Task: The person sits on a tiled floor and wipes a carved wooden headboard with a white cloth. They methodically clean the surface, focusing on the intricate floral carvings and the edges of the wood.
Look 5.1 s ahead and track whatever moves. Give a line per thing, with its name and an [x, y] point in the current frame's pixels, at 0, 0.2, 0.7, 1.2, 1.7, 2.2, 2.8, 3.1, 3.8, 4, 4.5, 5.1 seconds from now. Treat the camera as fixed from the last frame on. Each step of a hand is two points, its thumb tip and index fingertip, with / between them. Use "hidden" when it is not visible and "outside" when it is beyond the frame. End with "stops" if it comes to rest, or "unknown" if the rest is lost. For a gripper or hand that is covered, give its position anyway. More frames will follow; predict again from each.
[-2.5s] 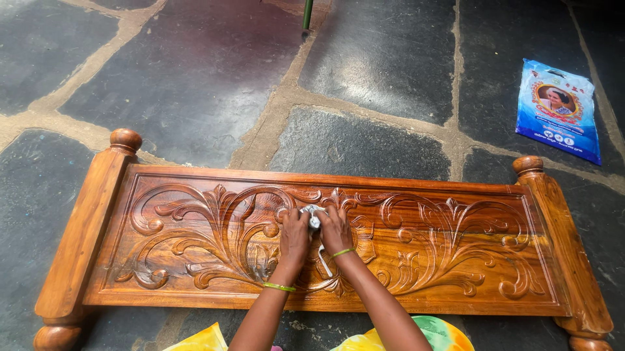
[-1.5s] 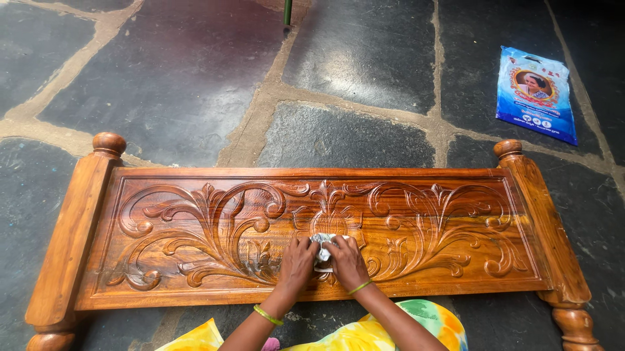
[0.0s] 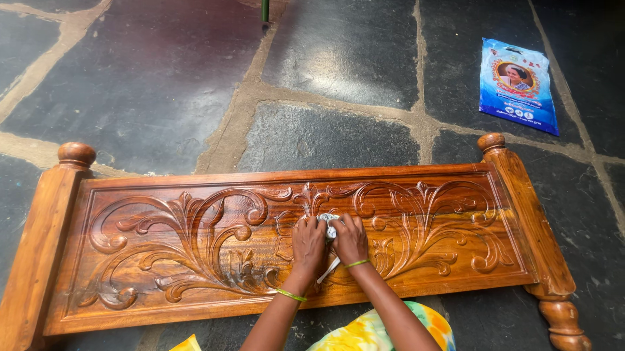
white patterned cloth: [329, 226] [322, 219] [320, 236] [311, 208] [307, 214] [300, 214] [303, 203] [305, 206] [311, 207] [313, 208] [316, 200] [313, 228]
left hand: [322, 238]/[322, 230] [315, 230]/[314, 223] [309, 247]/[307, 237] [301, 216]/[302, 212] [299, 228]/[298, 217] [297, 229]/[291, 219] [298, 214]/[294, 207] [296, 215]/[296, 210] [303, 215]/[302, 207] [303, 216]/[304, 211] [308, 207]/[308, 199] [309, 243]/[305, 231]
right hand: [340, 231]/[331, 224] [335, 224]/[325, 216] [330, 242]/[317, 234] [324, 217]/[315, 207] [316, 222]/[309, 213] [309, 216]/[303, 213] [315, 209]/[305, 200] [317, 214]/[308, 204] [326, 213]/[316, 204] [325, 215]/[316, 205] [324, 206]/[320, 198] [323, 237]/[318, 228]

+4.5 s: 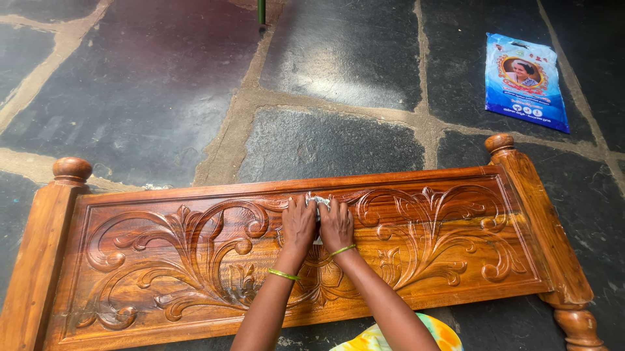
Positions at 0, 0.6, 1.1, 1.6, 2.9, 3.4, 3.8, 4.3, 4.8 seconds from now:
white patterned cloth: [318, 207] [315, 236] [317, 203] [319, 226] [329, 266] [332, 240] [346, 243] [338, 220] [336, 228]
left hand: [310, 214]/[310, 206] [312, 251]/[307, 239] [310, 212]/[310, 204] [314, 237]/[312, 221] [325, 280]/[320, 266] [327, 257]/[326, 240] [338, 251]/[338, 240] [329, 229]/[330, 221] [327, 239]/[327, 230]
right hand: [327, 213]/[323, 205] [326, 246]/[321, 236] [329, 209]/[323, 201] [333, 231]/[327, 224] [340, 270]/[334, 261] [345, 245]/[340, 225] [359, 246]/[352, 233] [352, 223]/[343, 210] [347, 233]/[340, 221]

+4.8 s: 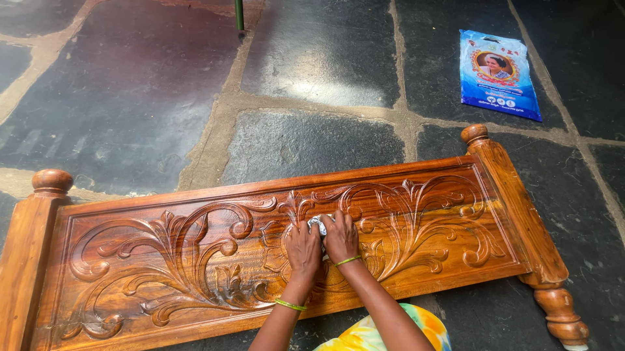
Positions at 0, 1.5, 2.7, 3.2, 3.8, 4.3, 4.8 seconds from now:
white patterned cloth: [319, 225] [312, 259] [280, 248] [277, 240] [267, 223] [269, 231] [265, 247]
left hand: [311, 237]/[311, 228] [306, 270]/[306, 260] [278, 260]/[273, 250] [276, 255]/[271, 245] [260, 240]/[258, 230] [263, 247]/[258, 237] [261, 259]/[255, 252]
right hand: [330, 229]/[322, 218] [325, 263]/[317, 252] [291, 256]/[281, 242] [290, 247]/[279, 233] [277, 228]/[264, 215] [281, 236]/[268, 223] [277, 248]/[259, 239]

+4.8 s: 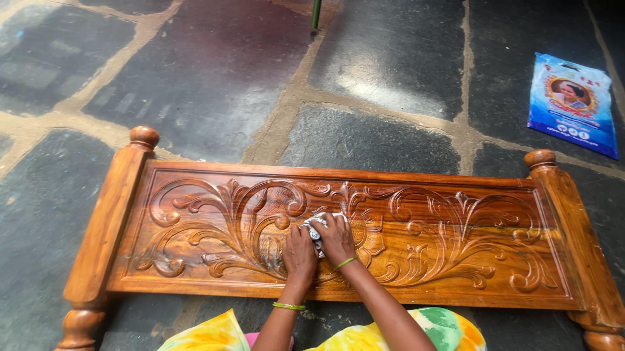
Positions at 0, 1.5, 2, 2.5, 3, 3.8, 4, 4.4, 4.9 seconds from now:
white patterned cloth: [315, 230] [320, 249] [338, 256] [332, 255] [367, 277] [357, 280] [347, 272] [362, 275] [346, 265]
left hand: [310, 241]/[305, 233] [321, 263]/[313, 254] [330, 272]/[329, 260] [328, 271]/[325, 254] [358, 290]/[360, 274] [350, 290]/[348, 275] [340, 283]/[338, 267] [341, 286]/[340, 267] [322, 281]/[319, 263]
right hand: [327, 233]/[312, 221] [330, 252]/[319, 241] [347, 268]/[338, 251] [341, 257]/[334, 249] [378, 277]/[369, 269] [365, 286]/[361, 271] [360, 276]/[352, 262] [319, 286]/[323, 276] [329, 288]/[324, 264]

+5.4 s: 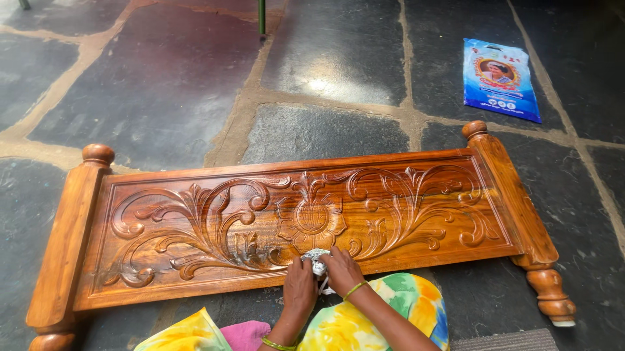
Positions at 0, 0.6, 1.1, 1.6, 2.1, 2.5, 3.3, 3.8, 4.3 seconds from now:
white patterned cloth: [317, 262] [298, 246] [295, 244] [307, 256] [327, 243] [338, 256] [333, 245] [327, 238] [328, 238]
left hand: [312, 277]/[308, 264] [293, 258]/[289, 243] [295, 254]/[288, 245] [310, 265]/[302, 255] [325, 257]/[322, 242] [336, 267]/[331, 254] [332, 261]/[324, 245] [327, 253]/[320, 235] [326, 253]/[320, 234]
right hand: [332, 269]/[321, 260] [311, 247]/[303, 239] [306, 241]/[296, 233] [321, 257]/[312, 248] [340, 243]/[333, 234] [348, 255]/[343, 247] [344, 244]/[337, 234] [340, 242]/[334, 229] [340, 242]/[333, 228]

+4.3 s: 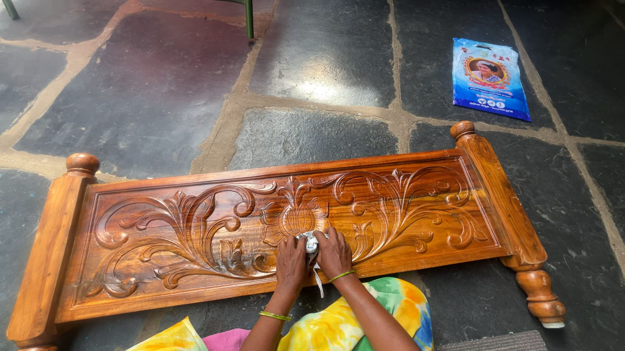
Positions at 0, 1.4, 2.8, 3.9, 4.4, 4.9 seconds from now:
white patterned cloth: [311, 243] [309, 238] [328, 248] [309, 242] [317, 243] [292, 243]
left hand: [309, 258]/[302, 239] [308, 253]/[301, 237] [318, 259]/[320, 246] [306, 256]/[304, 241] [314, 259]/[309, 241] [269, 254]/[262, 236]
right hand: [323, 247]/[316, 232] [322, 240]/[314, 230] [340, 245]/[330, 236] [322, 241]/[314, 233] [329, 241]/[321, 232] [290, 257]/[295, 233]

